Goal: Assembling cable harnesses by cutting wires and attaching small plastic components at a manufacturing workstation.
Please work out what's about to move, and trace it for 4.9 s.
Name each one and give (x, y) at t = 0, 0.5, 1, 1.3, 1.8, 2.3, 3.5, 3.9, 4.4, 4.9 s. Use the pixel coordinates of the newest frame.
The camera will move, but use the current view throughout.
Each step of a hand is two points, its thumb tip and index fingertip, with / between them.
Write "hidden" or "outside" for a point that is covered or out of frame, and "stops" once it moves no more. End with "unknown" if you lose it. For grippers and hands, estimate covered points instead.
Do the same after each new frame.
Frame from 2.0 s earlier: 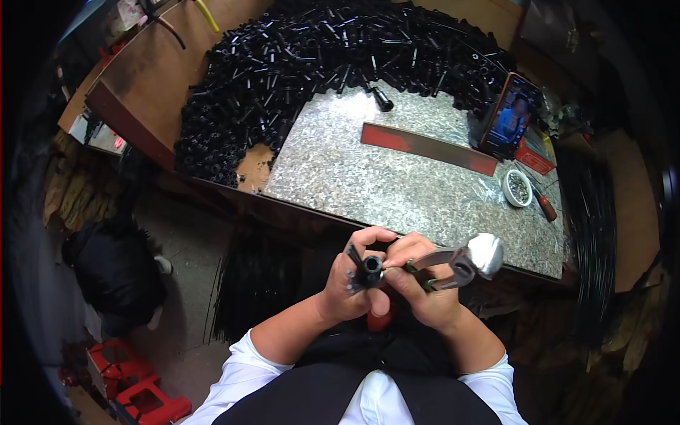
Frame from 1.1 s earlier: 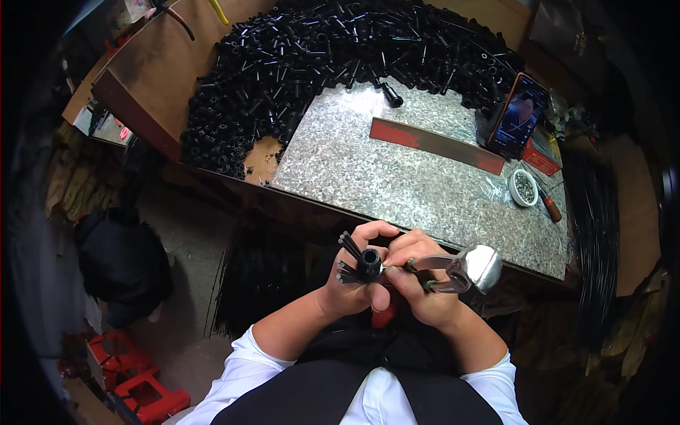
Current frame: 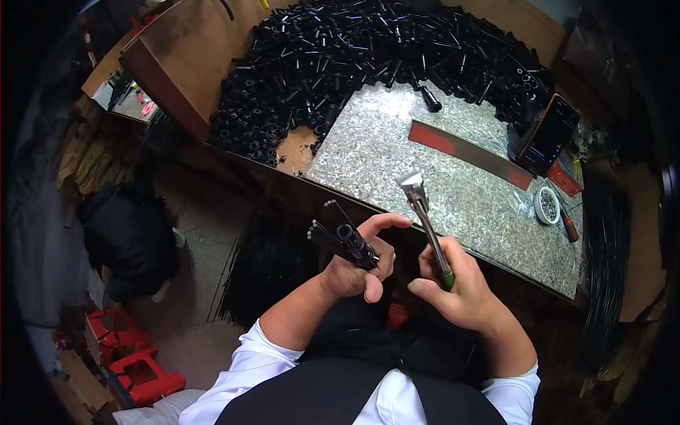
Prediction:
green-handled pincers: (427, 225) (429, 279) (435, 278) (437, 278) (439, 283) (450, 290) (511, 211) stops
wired bundle of black ribs: (351, 246) (363, 245) (376, 251) (380, 253) (379, 254) (379, 258) (350, 228) (416, 281) (482, 294) (461, 285)
left hand: (369, 300)/(408, 218) (392, 297)/(420, 246) (407, 309)/(426, 253) (418, 308)/(427, 252) (415, 307)/(427, 247) (416, 313)/(426, 254) (341, 183)/(338, 215) (296, 160)/(321, 208) (446, 290)/(442, 283) (517, 255)/(510, 245)
right hand: (415, 283)/(426, 252) (468, 288)/(456, 254) (478, 288)/(469, 254) (487, 286)/(472, 254) (482, 295)/(468, 256) (489, 302)/(471, 272) (438, 275)/(454, 245) (449, 350)/(469, 276) (443, 310)/(454, 302) (414, 327)/(423, 296)

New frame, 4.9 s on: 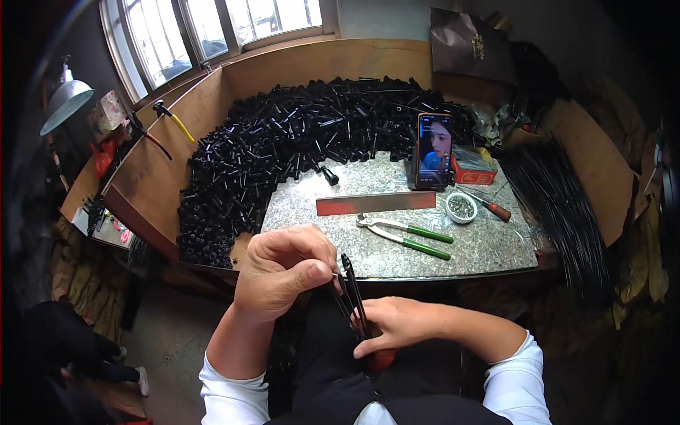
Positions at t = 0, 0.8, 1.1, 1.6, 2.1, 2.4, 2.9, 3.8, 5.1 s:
wired bundle of black ribs: (355, 303) (354, 260) (350, 266) (388, 257) (389, 245) (395, 250) (371, 260) (356, 260) (361, 259)
left hand: (326, 265)/(326, 261) (337, 225)/(334, 230) (331, 224)/(337, 223) (213, 216)/(215, 216) (241, 233)/(236, 227) (244, 229)/(237, 225) (312, 214)/(318, 191) (316, 221)/(316, 193) (320, 216)/(329, 194)
right hand: (357, 350)/(361, 327) (341, 262)/(353, 265) (336, 260)/(344, 261) (384, 212)/(391, 208) (391, 211)/(396, 202) (394, 213)/(397, 205) (362, 243)/(364, 224) (346, 240)/(352, 230) (351, 237)/(357, 227)

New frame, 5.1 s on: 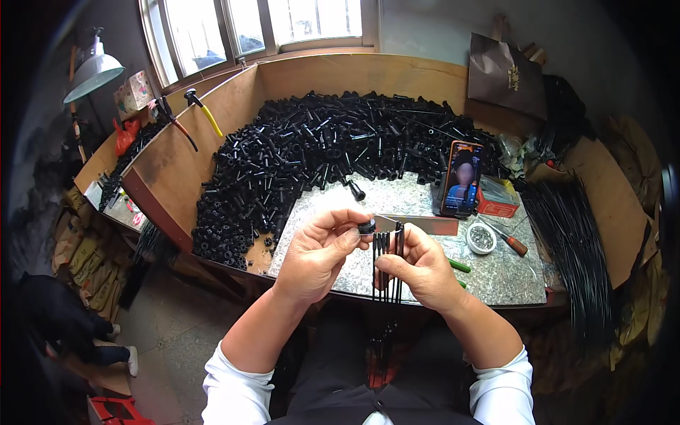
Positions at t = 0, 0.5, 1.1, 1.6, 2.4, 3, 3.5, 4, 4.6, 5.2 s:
wired bundle of black ribs: (387, 282) (384, 284) (380, 287) (380, 287) (385, 289) (383, 292) (378, 308) (373, 309) (370, 314) (350, 298)
small round black plastic cap: (367, 226) (368, 232) (370, 236) (374, 241) (387, 252) (378, 249) (370, 274) (366, 275) (362, 288) (353, 286)
left hand: (353, 234)/(365, 213) (369, 252)/(370, 218) (362, 245)/(368, 227) (362, 250)/(375, 231) (382, 256)/(386, 193) (384, 270)/(376, 236) (383, 292)/(370, 268) (373, 288)/(371, 268) (371, 286)/(368, 280) (370, 288)/(362, 261)
right hand: (380, 259)/(386, 249) (377, 265)/(382, 252) (375, 265)/(369, 260) (378, 269)/(364, 271) (376, 291)/(370, 284) (381, 280)/(381, 275) (375, 299)/(387, 298) (367, 303)/(372, 301) (364, 305)/(373, 298) (410, 283)/(419, 273)

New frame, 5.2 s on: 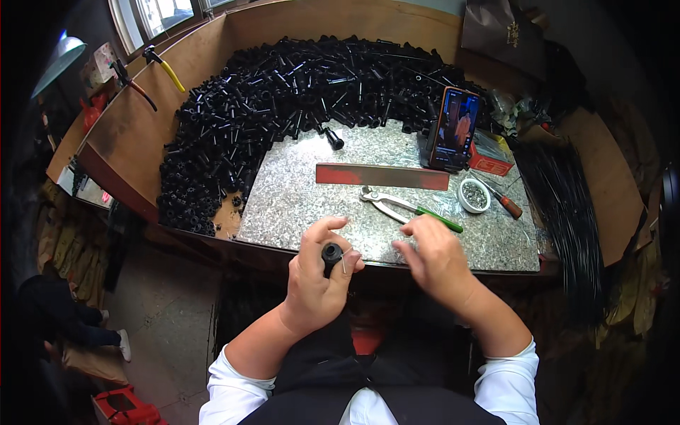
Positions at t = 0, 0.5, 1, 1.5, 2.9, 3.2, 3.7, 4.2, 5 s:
green-handled pincers: (407, 210) (405, 210) (421, 245) (417, 252) (401, 336) (395, 307) (392, 304) (408, 303) (400, 303)
wired bundle of black ribs: (330, 267) (336, 275) (347, 270) (353, 273) (347, 310) (339, 303) (338, 298) (359, 300) (355, 298)
small round black plastic cap: (333, 252) (337, 264) (346, 259) (350, 264) (342, 304) (334, 297) (334, 292) (357, 294) (353, 291)
left hand: (353, 254)/(343, 221) (363, 267)/(353, 266) (382, 275)/(356, 249) (392, 277)/(366, 245) (370, 344)/(371, 306) (363, 333)/(361, 289) (365, 334)/(363, 286) (386, 337)/(382, 284) (393, 322)/(373, 269)
right hand: (398, 245)/(409, 233) (417, 227)/(430, 220) (446, 245)/(464, 232) (450, 246)/(453, 226) (418, 373)/(411, 359) (418, 334)/(428, 308) (425, 324)/(432, 302) (445, 317)/(429, 280) (416, 315)/(422, 303)

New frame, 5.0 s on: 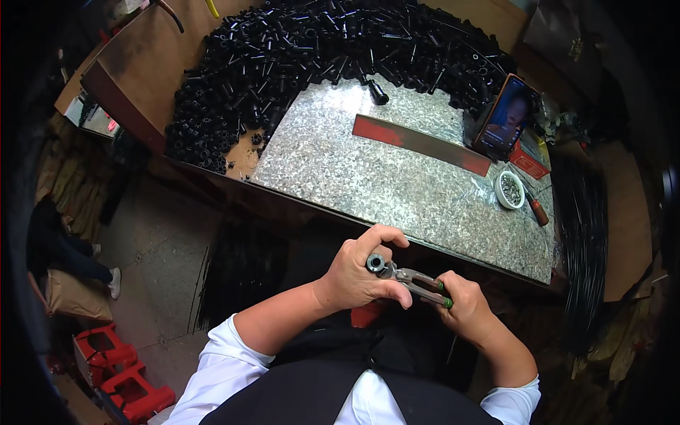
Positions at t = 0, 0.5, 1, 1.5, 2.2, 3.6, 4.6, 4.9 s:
green-handled pincers: (418, 284) (492, 209) (481, 168) (498, 162) (494, 228) (435, 288) (401, 319) (421, 226)
wired bundle of black ribs: (376, 270) (353, 267) (351, 265) (354, 264) (382, 283) (380, 280) (376, 280) (362, 269)
small round black plastic cap: (375, 262) (353, 259) (349, 257) (353, 257) (384, 275) (380, 273) (375, 273) (360, 261)
left hand: (412, 305)/(402, 242) (385, 309)/(380, 229) (381, 304)/(376, 226) (387, 303)/(377, 223) (418, 323)/(411, 234) (414, 298)/(405, 233) (413, 301)/(402, 231) (391, 313)/(383, 217)
right hand: (428, 299)/(437, 287) (507, 227)/(511, 218) (506, 195)/(511, 193) (511, 188)/(515, 186) (429, 257)/(425, 259) (391, 289)/(401, 270) (388, 285)/(400, 274) (378, 277)/(391, 258)

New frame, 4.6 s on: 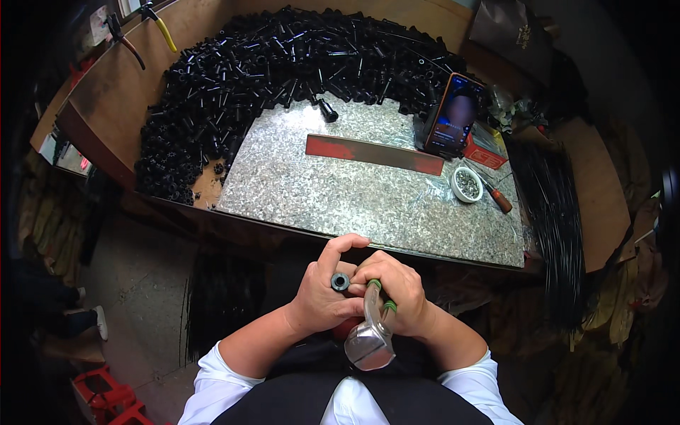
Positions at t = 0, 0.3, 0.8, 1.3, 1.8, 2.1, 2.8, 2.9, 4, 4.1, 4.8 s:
green-handled pincers: (373, 322) (378, 232) (371, 279) (383, 272) (380, 275) (381, 276) (392, 282) (389, 281) (413, 214) stops
wired bundle of black ribs: (341, 288) (325, 279) (306, 265) (322, 266) (325, 267) (324, 267) (331, 270) (331, 267) hidden hidden hidden
small round black plastic cap: (339, 282) (323, 272) (302, 257) (320, 258) (321, 259) (322, 258) (329, 262) (329, 259) hidden hidden hidden
left hand: (379, 303)/(360, 239) (358, 316)/(339, 229) (345, 293)/(323, 218) (372, 287)/(339, 227) (372, 286)/(338, 227) (372, 289)/(340, 227) (378, 299)/(358, 229) (375, 283)/(352, 224) unknown
right hand: (353, 291)/(361, 279) (342, 285)/(352, 266) (405, 291)/(389, 254) (419, 278)/(406, 244) (430, 285)/(407, 249) (428, 293)/(406, 254) (437, 301)/(410, 272) (433, 299)/(406, 271) (470, 215)/(480, 197) (506, 215)/(516, 204) (550, 229)/(558, 223)

